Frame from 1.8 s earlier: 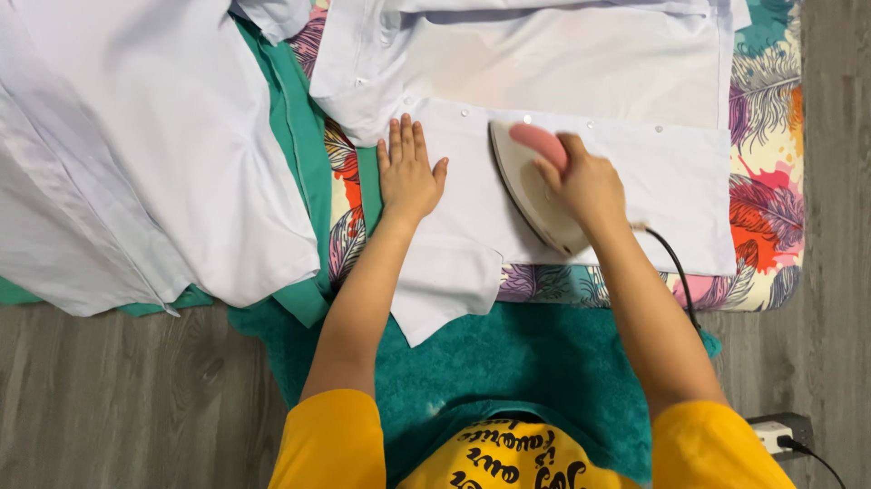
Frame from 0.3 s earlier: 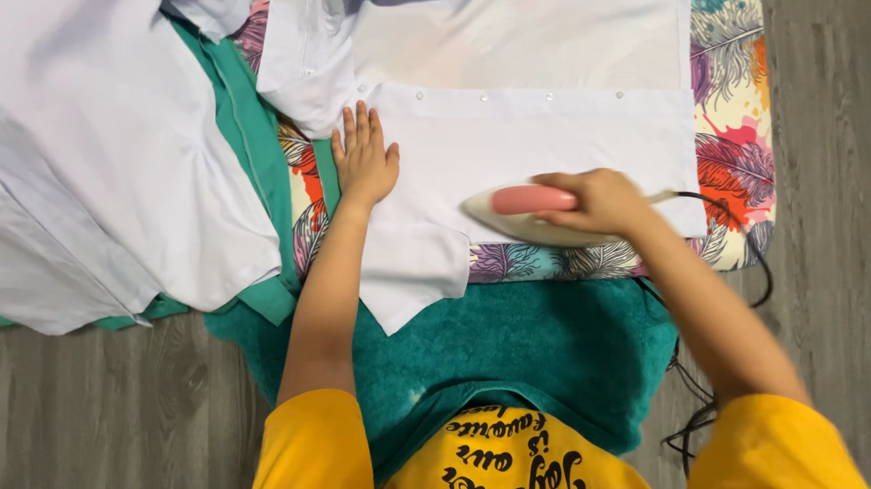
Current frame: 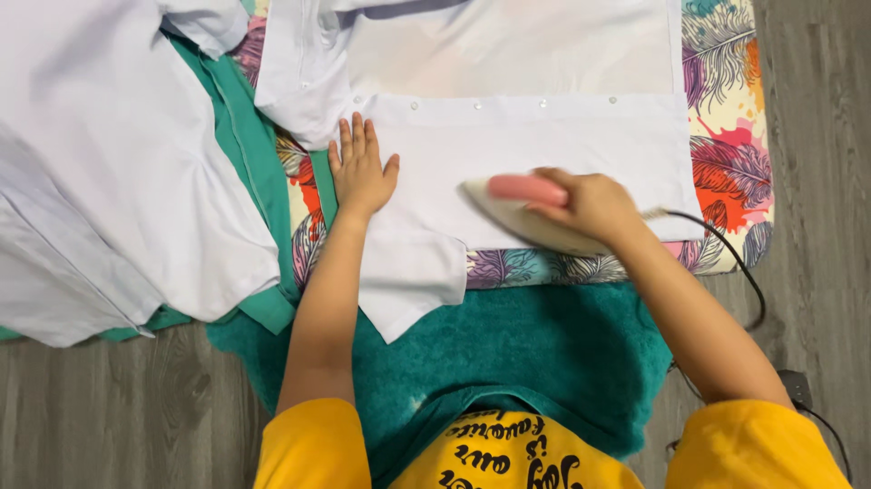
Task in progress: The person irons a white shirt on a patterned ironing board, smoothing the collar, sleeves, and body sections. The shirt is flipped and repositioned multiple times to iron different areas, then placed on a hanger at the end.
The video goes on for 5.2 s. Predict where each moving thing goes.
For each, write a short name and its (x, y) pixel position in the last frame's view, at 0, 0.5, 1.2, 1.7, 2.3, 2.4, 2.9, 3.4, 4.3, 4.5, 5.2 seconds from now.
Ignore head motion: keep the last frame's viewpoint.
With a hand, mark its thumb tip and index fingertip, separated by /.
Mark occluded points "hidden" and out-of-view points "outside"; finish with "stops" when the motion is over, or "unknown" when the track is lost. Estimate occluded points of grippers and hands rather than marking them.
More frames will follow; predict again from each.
white iron with pink handle: (544, 212) (540, 166) (559, 175) (551, 156) (583, 148) (587, 170) (625, 191) (665, 183) (681, 217) (683, 218) (607, 216)
left hand: (397, 159)/(365, 120) (408, 163)/(365, 121) (412, 167)/(367, 123) (415, 163)/(376, 124) (430, 173)/(377, 125) (432, 174)/(378, 125) (426, 164)/(379, 128) (418, 165)/(379, 129) (329, 157)/(294, 138) (317, 158)/(286, 155) (294, 146)/(287, 160)
right hand: (530, 209)/(538, 171) (529, 138)/(533, 104) (554, 148)/(565, 115) (546, 128)/(559, 97) (584, 121)/(598, 93) (584, 139)/(598, 107) (626, 166)/(640, 139) (672, 151)/(693, 123) (687, 207)/(713, 194) (681, 212)/(713, 204) (604, 226)/(620, 198)

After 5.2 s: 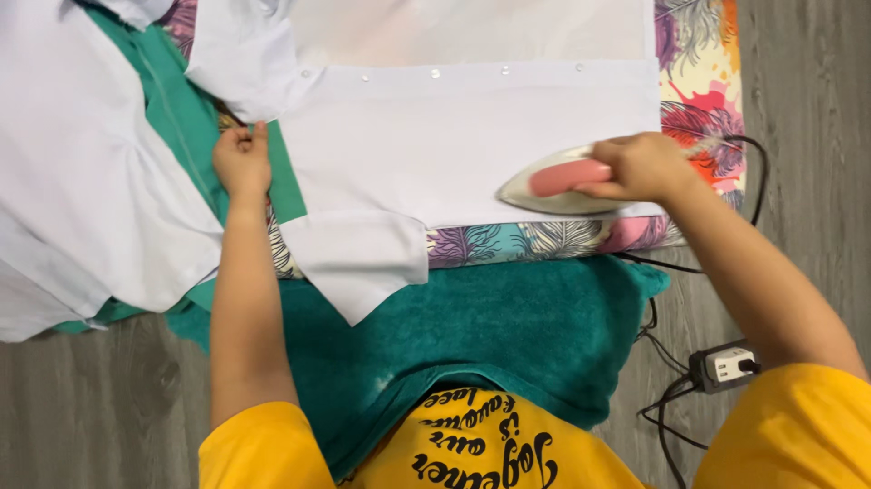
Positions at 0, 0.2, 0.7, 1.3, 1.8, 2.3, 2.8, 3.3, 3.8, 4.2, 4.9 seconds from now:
white iron with pink handle: (577, 181) (542, 184) (492, 192) (383, 188) (362, 150) (377, 166) (382, 128) (453, 158) (472, 156) (489, 132) (578, 163)
left hand: (262, 124)/(256, 139) (262, 125)/(259, 139) (261, 125)/(262, 137) (265, 126)/(268, 136) (253, 137)/(272, 150) (266, 137)/(269, 145) (259, 137)/(262, 145) (290, 153)/(266, 123) (355, 165)/(304, 126) stops
right hand: (574, 191)/(591, 162) (543, 193)/(561, 165) (485, 195)/(510, 172) (370, 197)/(393, 166) (342, 158)/(374, 128) (361, 173)/(389, 138) (356, 113)/(399, 97) (433, 146)/(473, 128) (454, 140)/(495, 127) (477, 101)/(516, 100) (578, 131)/(621, 135)

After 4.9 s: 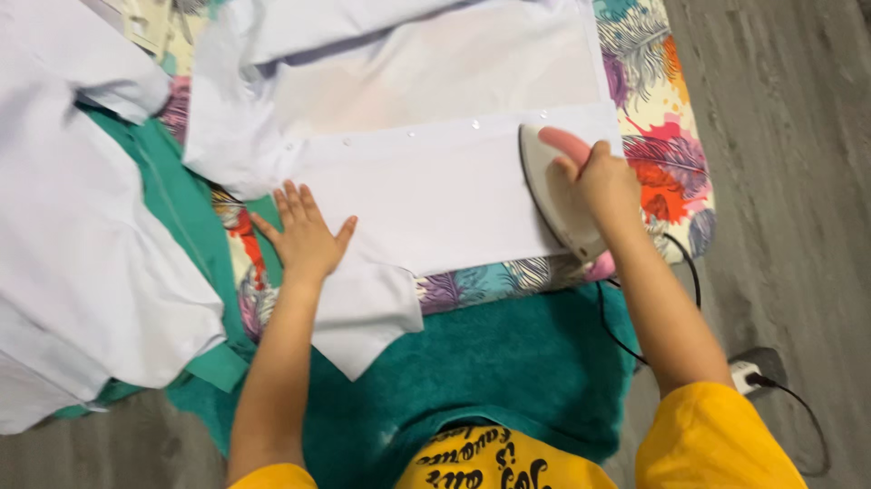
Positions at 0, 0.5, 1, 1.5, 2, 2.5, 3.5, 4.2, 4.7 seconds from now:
white iron with pink handle: (562, 187) (605, 164) (639, 171) (586, 233) (464, 243) (627, 200) (778, 167) (759, 204) (753, 220)
left hand: (353, 218)/(296, 183) (363, 227)/(298, 187) (360, 225)/(298, 187) (329, 222)/(294, 196) (312, 232)/(293, 202) (331, 232)/(289, 201) (435, 118)/(404, 76) (422, 126)/(405, 99) (336, 205)/(298, 186)
right hand: (557, 158)/(598, 157) (604, 132)/(631, 128) (642, 140)/(679, 143) (585, 244)/(608, 220) (454, 253)/(476, 225) (622, 181)/(657, 175) (790, 175)/(816, 176) (756, 211)/(790, 223) (723, 226)/(761, 244)

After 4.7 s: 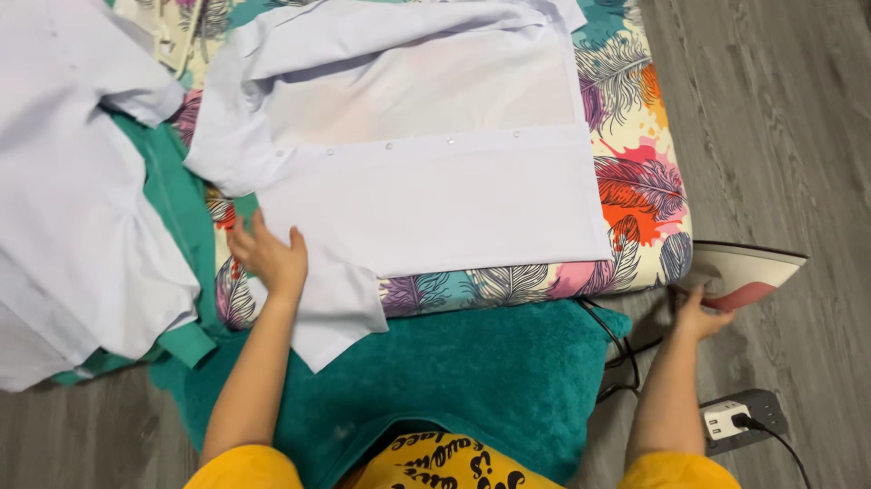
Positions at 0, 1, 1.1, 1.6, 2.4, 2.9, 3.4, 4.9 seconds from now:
white shirt with green trim and badge: (391, 145) (400, 225) (402, 226) (399, 246) (388, 239) (378, 242) (388, 247) (385, 221)
left hand: (294, 232)/(257, 212) (258, 404)/(249, 375) (264, 412)/(248, 379) (282, 154)/(264, 118) (245, 138)/(244, 133) (261, 231)/(262, 222) (266, 85)/(242, 83) (221, 207)/(224, 203)
right hand: (701, 277)/(744, 300) (611, 335)/(628, 333) (600, 344)/(621, 340) (512, 131)/(530, 109) (555, 79)/(561, 81) (575, 152)/(552, 145) (557, 81)/(570, 88) (585, 162)/(600, 161)

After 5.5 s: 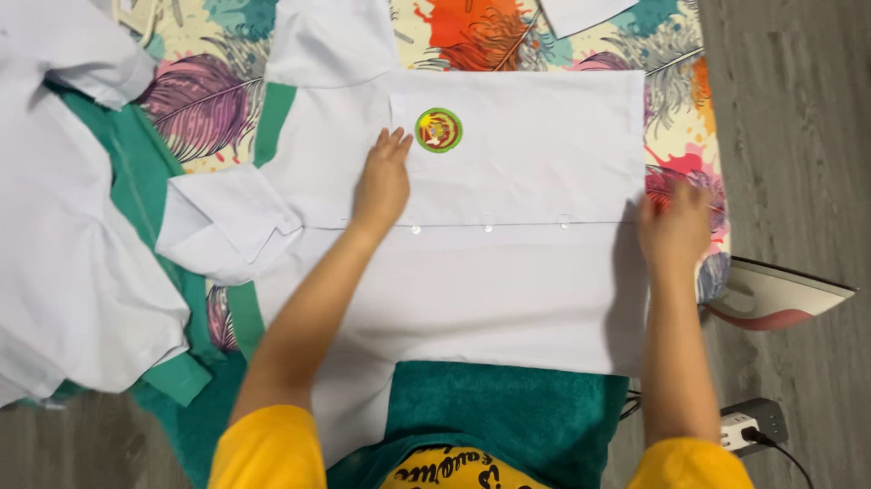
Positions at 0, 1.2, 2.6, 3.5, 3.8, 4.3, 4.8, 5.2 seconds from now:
white iron with pink handle: (776, 295) (641, 146) (362, 110) (404, 183) (414, 18) (525, 133) (504, 136) (493, 125)
white shirt with green trim and badge: (419, 228) (419, 228) (435, 220) (435, 224) (430, 224) (441, 208) (449, 218) (440, 219)
left hand: (404, 164)/(409, 137) (362, 161)/(334, 125) (271, 181)/(248, 176) (259, 177)/(254, 170) (252, 187)/(250, 172) (334, 37)/(304, 43) (304, 5)/(299, 39) (293, 2)/outside
right hand: (648, 203)/(676, 185) (628, 162)/(659, 131) (311, 113)/(341, 82) (370, 194)/(394, 158) (387, 43)/outside (501, 131)/(520, 94) (479, 124)/(498, 93) (468, 111)/(489, 78)

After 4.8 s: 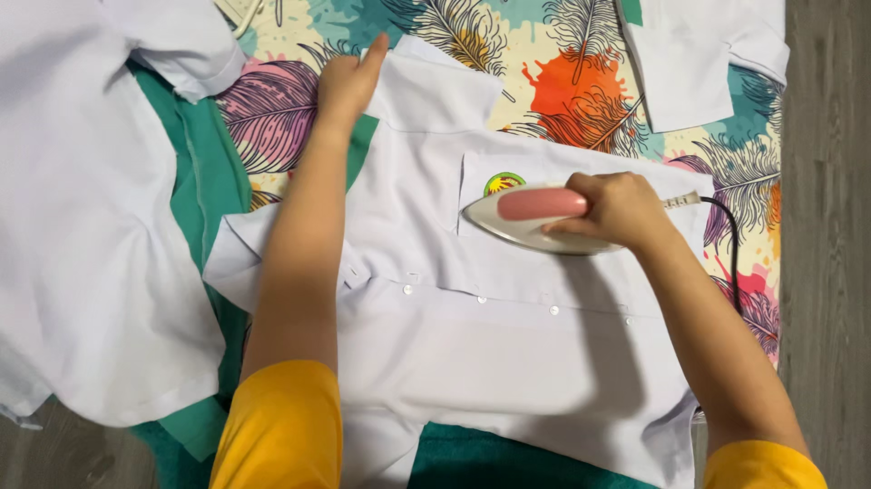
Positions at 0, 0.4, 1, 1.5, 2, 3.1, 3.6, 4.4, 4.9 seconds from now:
white iron with pink handle: (551, 219) (541, 204) (525, 203) (530, 233) (553, 287) (507, 186) (497, 188) (509, 176) (685, 217)
white shirt with green trim and badge: (482, 299) (479, 306) (467, 323) (467, 334) (465, 322) stops
left hand: (387, 42)/(368, 72) (381, 41)/(363, 9) (289, 290)/(307, 271) (284, 305)/(301, 284) (288, 326)/(292, 286) (360, 186)/(362, 138) (355, 185)/(359, 140) stops
right hand: (550, 224)/(577, 196) (541, 206)/(571, 177) (522, 208)/(551, 184) (523, 243)/(548, 209) (554, 307)/(571, 268) (497, 183)/(530, 161) (487, 187)/(525, 167) (501, 180)/(541, 151) (670, 210)/(714, 196)

